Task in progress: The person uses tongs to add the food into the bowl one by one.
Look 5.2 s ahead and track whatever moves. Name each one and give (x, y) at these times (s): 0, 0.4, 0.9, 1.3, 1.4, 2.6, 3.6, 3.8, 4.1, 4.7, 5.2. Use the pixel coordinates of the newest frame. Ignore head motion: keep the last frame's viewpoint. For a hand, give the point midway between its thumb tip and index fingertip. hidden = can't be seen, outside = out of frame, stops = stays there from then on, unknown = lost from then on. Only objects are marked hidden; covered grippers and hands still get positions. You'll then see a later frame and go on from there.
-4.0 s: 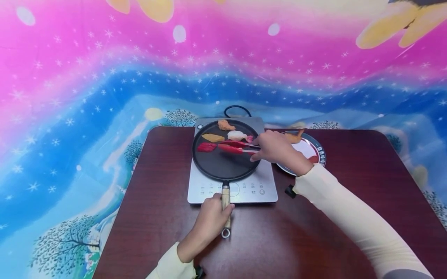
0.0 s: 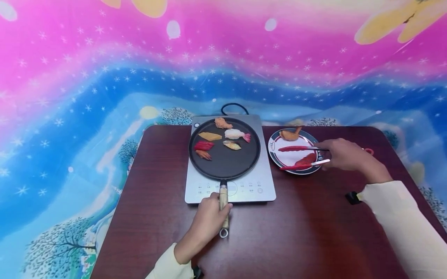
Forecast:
red-tipped metal tongs: (316, 156) (333, 156) (333, 152) (329, 151) (327, 152) (320, 151) (290, 150) (285, 151) (275, 152) (254, 154) (244, 160)
red sausage: (305, 160) (305, 160) (305, 160) (305, 159) (303, 157) (294, 152) (263, 152) (259, 151) (249, 155) (229, 159) (222, 164)
right hand: (321, 158) (341, 157) (342, 152) (337, 152) (337, 153) (328, 154) (298, 153) (294, 154) (284, 155) (262, 157) (254, 163)

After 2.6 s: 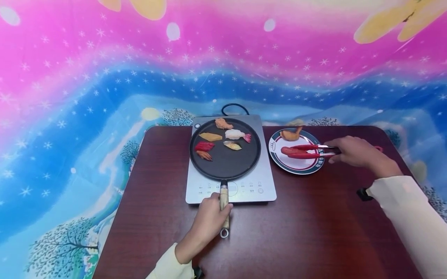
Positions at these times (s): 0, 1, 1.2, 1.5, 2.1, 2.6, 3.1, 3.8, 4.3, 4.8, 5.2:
red-tipped metal tongs: (321, 150) (290, 150) (285, 151) (275, 152) (254, 154) (244, 160) (238, 165) (235, 169) (236, 168) (246, 159) (286, 139)
red sausage: (294, 152) (263, 152) (258, 152) (249, 155) (229, 160) (222, 165) (217, 168) stops
right hand: (329, 154) (298, 153) (294, 154) (284, 155) (263, 157) (254, 163) (248, 169) (246, 174) (247, 174) (256, 164) (294, 143)

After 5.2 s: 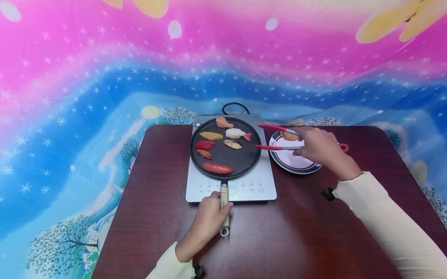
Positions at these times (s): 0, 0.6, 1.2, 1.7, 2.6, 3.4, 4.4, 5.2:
red-tipped metal tongs: (286, 139) (313, 139) (312, 140) (312, 142) (312, 142) (302, 142) (281, 155) (261, 161)
golden bent chicken wing: (291, 136) (291, 136) (291, 136) (291, 135) (291, 134) (281, 134) (258, 148) (239, 157)
right hand: (295, 143) (323, 142) (321, 144) (320, 144) (319, 144) (312, 146) (292, 159) (272, 166)

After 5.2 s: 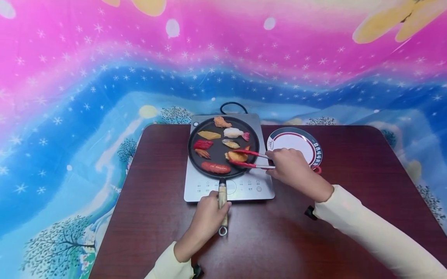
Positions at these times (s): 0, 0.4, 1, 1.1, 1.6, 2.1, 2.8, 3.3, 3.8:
red-tipped metal tongs: (259, 160) (254, 161) (252, 160) (252, 160) (253, 161) (259, 153) (292, 154) (312, 157) (314, 163)
right hand: (270, 165) (264, 165) (262, 165) (262, 165) (262, 165) (270, 159) (300, 160) (315, 165) (320, 172)

